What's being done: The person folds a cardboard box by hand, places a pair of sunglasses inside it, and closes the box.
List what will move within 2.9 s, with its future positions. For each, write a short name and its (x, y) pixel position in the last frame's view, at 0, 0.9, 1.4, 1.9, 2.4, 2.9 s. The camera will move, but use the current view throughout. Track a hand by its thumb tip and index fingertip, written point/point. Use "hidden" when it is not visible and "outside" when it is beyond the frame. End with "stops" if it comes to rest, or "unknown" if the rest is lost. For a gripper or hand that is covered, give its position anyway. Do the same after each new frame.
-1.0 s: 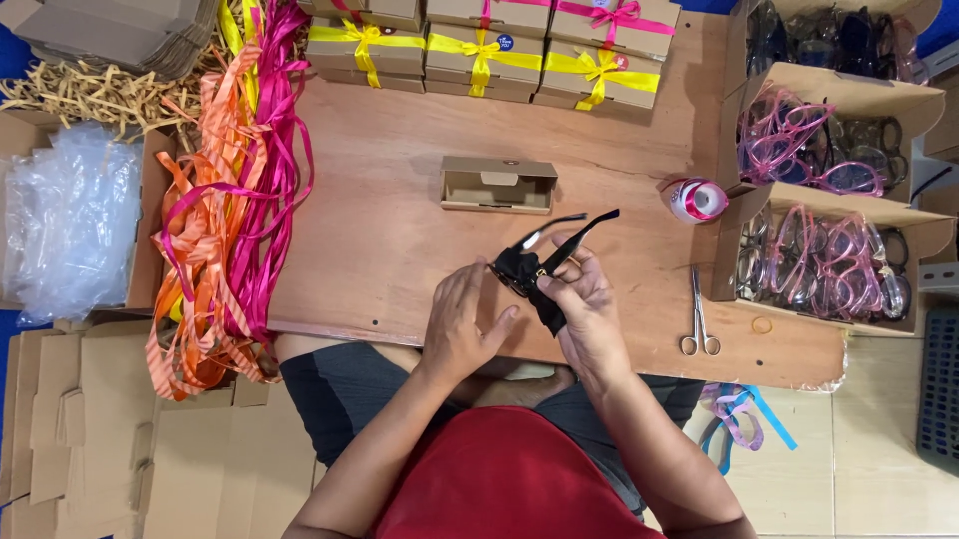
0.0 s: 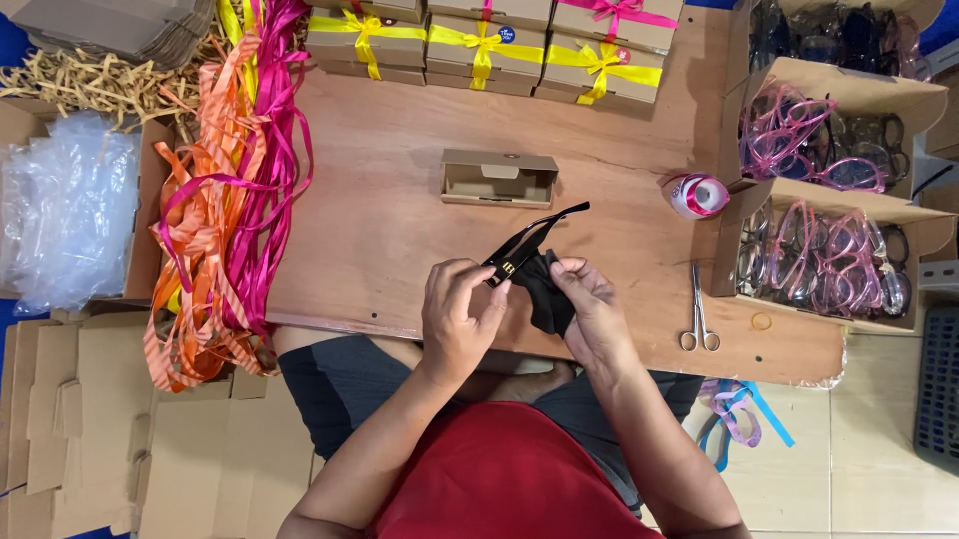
black sunglasses: (521, 255) (520, 256) (525, 258) (534, 256) (551, 261) (550, 278)
black cleaning cloth: (547, 296) (542, 263) (564, 241) (564, 246) (547, 267) (535, 269)
right hand: (557, 267)/(558, 266) (524, 281)/(555, 264) (576, 243)/(577, 254) (563, 256)/(572, 263) (553, 268)/(561, 270) (523, 276)/(524, 267)

